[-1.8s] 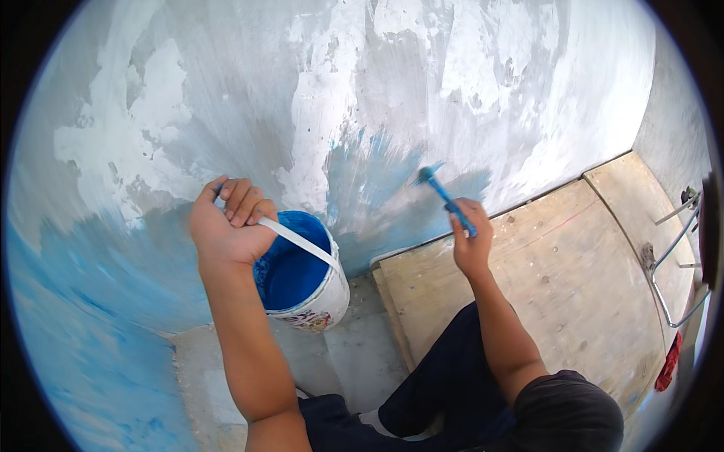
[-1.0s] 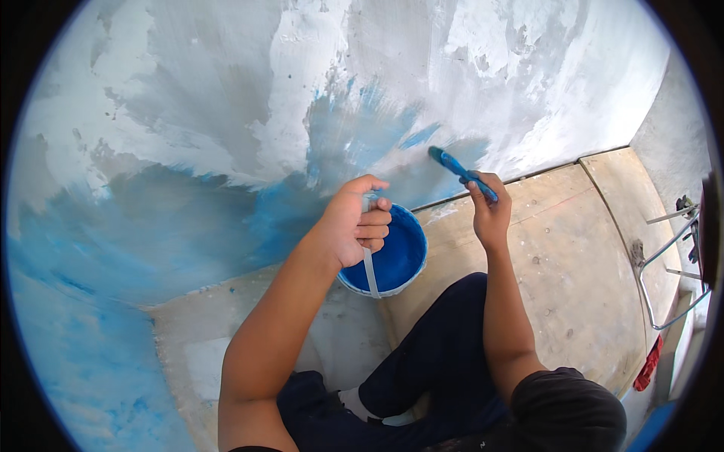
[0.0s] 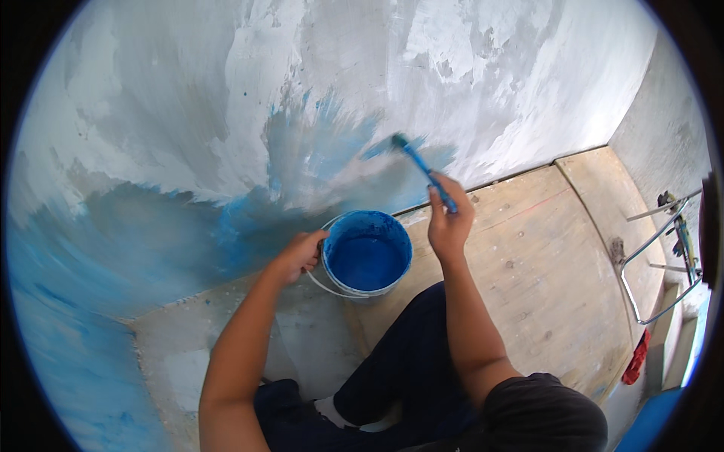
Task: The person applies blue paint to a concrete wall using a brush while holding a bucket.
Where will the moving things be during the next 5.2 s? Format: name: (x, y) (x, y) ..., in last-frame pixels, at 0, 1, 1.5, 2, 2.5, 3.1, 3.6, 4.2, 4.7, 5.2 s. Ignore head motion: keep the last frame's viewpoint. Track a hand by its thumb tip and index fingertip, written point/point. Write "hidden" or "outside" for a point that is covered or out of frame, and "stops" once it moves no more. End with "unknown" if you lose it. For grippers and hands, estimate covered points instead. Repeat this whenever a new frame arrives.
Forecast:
white bucket of blue paint: (365, 255) (366, 254) (355, 261) (356, 263) (360, 261) (357, 263) (357, 262) stops
blue paintbrush: (423, 169) (374, 206) (379, 208) (465, 157) (459, 154) (419, 164) (465, 150) (475, 153) (485, 159) (460, 195)
left hand: (326, 233)/(324, 245) (337, 250)/(334, 249) (321, 270)/(318, 258) (327, 268)/(318, 258) (329, 259)/(317, 254) (327, 258)/(315, 253) (327, 259)/(315, 254) (324, 259)/(316, 257) stops
right hand: (434, 187)/(435, 176) (390, 216)/(388, 203) (391, 217)/(387, 207) (468, 176)/(469, 165) (463, 175)/(465, 160) (437, 175)/(433, 164) (482, 165)/(480, 158) (495, 173)/(487, 168) (502, 181)/(493, 175) (477, 198)/(472, 197)

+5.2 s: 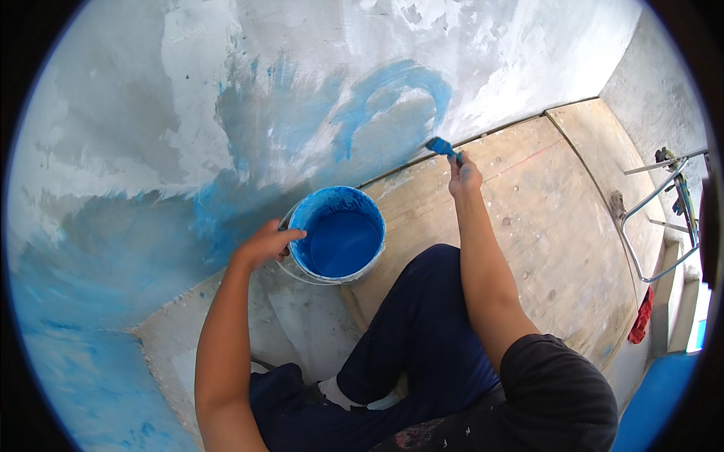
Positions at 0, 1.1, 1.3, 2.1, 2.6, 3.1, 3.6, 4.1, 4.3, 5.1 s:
blue paintbrush: (447, 151) (451, 142) (456, 145) (414, 164) (415, 167) (464, 154) (441, 155) (411, 168) (421, 161) (378, 149)
right hand: (465, 153)/(460, 152) (478, 152)/(468, 148) (482, 153)/(473, 150) (437, 156)/(433, 157) (432, 155)/(425, 161) (470, 154)/(468, 152) (455, 155)/(453, 153) (421, 165)/(421, 162) (435, 156)/(433, 157) (395, 156)/(395, 144)

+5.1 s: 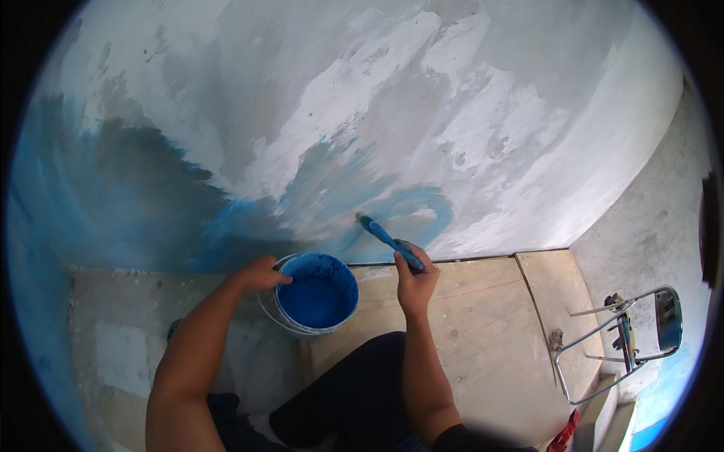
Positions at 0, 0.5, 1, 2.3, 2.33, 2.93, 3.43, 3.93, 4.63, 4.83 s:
white bucket of blue paint: (316, 294) (318, 295) (318, 295) (304, 294) (303, 294) (310, 293) (309, 293) (304, 295) (300, 295) (310, 296)
blue paintbrush: (390, 242) (358, 260) (459, 238) (423, 244) (414, 245) (396, 245) (413, 238) (472, 219) (437, 237) (372, 256)
left hand: (291, 282)/(285, 273) (291, 282)/(286, 275) (294, 287)/(283, 279) (285, 285)/(271, 288) (285, 284)/(271, 287) (291, 280)/(272, 285) (287, 278)/(268, 282) (289, 280)/(277, 274) (275, 280)/(257, 269) (283, 269)/(268, 273)
right hand: (401, 253)/(404, 244) (369, 273)/(367, 262) (464, 253)/(465, 245) (433, 260)/(433, 253) (428, 262)/(429, 254) (415, 257)/(415, 249) (415, 252)/(417, 246) (464, 232)/(465, 226) (432, 256)/(440, 247) (370, 273)/(376, 260)

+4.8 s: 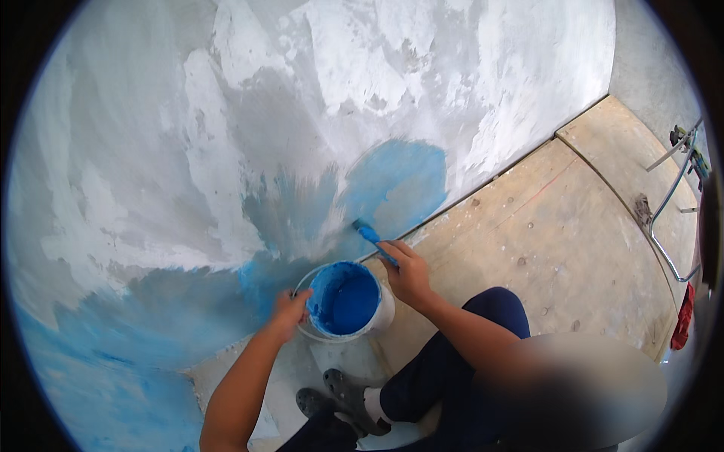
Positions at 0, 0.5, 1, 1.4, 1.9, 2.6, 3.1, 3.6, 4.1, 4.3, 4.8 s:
white bucket of blue paint: (350, 302) (338, 306) (307, 328) (302, 335) (343, 303) (370, 306) (380, 304) (364, 305) (236, 312) (224, 318) (177, 332)
blue paintbrush: (376, 241) (459, 167) (376, 255) (368, 265) (462, 214) (421, 236) (454, 214) (450, 184) (377, 211) (356, 237) (380, 205)
left hand: (312, 293)/(305, 301) (292, 300)/(284, 311) (277, 310)/(270, 324) (282, 311)/(272, 326) (332, 282)/(316, 296) (365, 293)/(356, 297) (360, 289)/(353, 293) (334, 303)/(327, 307) (157, 272)/(165, 279) (113, 241)/(135, 238) (90, 264)/(105, 284)
right hand: (384, 257)/(382, 243) (466, 188)/(465, 177) (380, 272)/(376, 261) (378, 271)/(375, 263) (468, 216)/(468, 215) (437, 232)/(434, 235) (466, 216)/(462, 218) (475, 192)/(473, 193) (401, 214)/(396, 209) (374, 242)/(371, 237) (383, 228)/(382, 213)

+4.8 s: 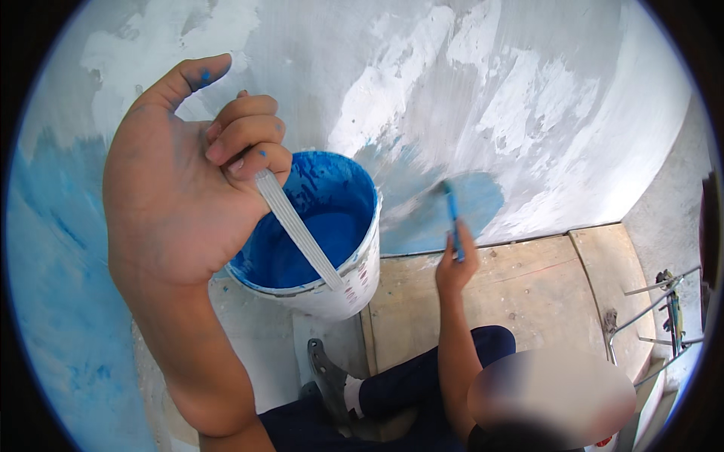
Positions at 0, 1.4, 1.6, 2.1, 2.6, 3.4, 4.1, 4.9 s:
white bucket of blue paint: (311, 235) (264, 264) (272, 269) (279, 261) (293, 268) (334, 290) (316, 316) (301, 314)
blue paintbrush: (454, 217) (456, 222) (405, 266) (395, 247) (433, 232) (375, 255) (370, 247) (366, 249)
left hand: (225, 67)/(225, 108) (185, 115)/(188, 151) (202, 121)/(204, 156) (205, 134)/(205, 168) (239, 155)/(236, 182) (335, 235)/(327, 250) (337, 273)/(323, 282) (308, 280)/(300, 288)
right hand: (446, 237)/(453, 225) (453, 241)/(459, 227) (415, 269)/(417, 256) (396, 264)/(400, 249) (422, 252)/(431, 236) (381, 267)/(383, 254) (370, 266)/(366, 257) (366, 269)/(363, 260)

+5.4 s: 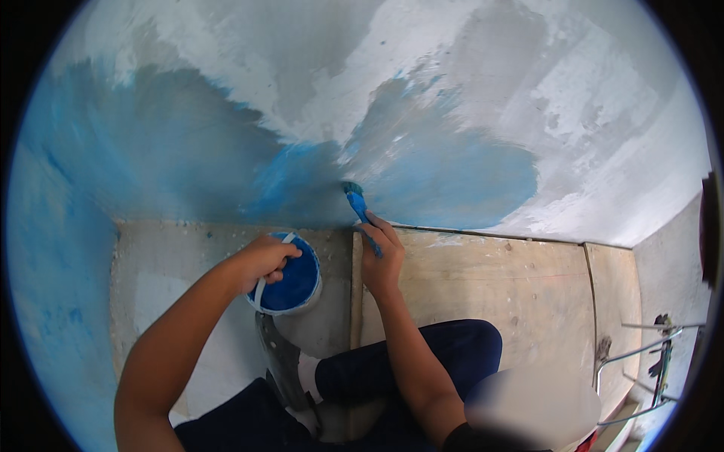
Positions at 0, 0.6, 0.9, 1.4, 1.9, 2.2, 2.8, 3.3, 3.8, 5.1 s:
white bucket of blue paint: (286, 277) (296, 282) (260, 238) (352, 250) (275, 267) (260, 292) (279, 286) (279, 281) (281, 294) (289, 295)
blue paintbrush: (361, 214) (336, 226) (408, 200) (361, 203) (360, 211) (407, 163) (359, 220) (468, 162) (459, 162) (413, 176)
left hand: (294, 250)/(289, 258) (263, 249)/(257, 255) (133, 36)/(110, 77) outside/(257, 40) (296, 176)/(276, 201) (293, 234)/(270, 248) (308, 249)/(292, 256) (266, 251)/(265, 247) (255, 257)/(285, 268) (261, 245)/(287, 254)
right hand: (369, 231)/(366, 222) (343, 250)/(336, 238) (401, 221)/(405, 211) (353, 237)/(355, 219) (369, 228)/(366, 213) (412, 172)/(404, 151) (368, 242)/(358, 227) (446, 182)/(454, 167) (452, 186)/(458, 167) (400, 213)/(395, 189)

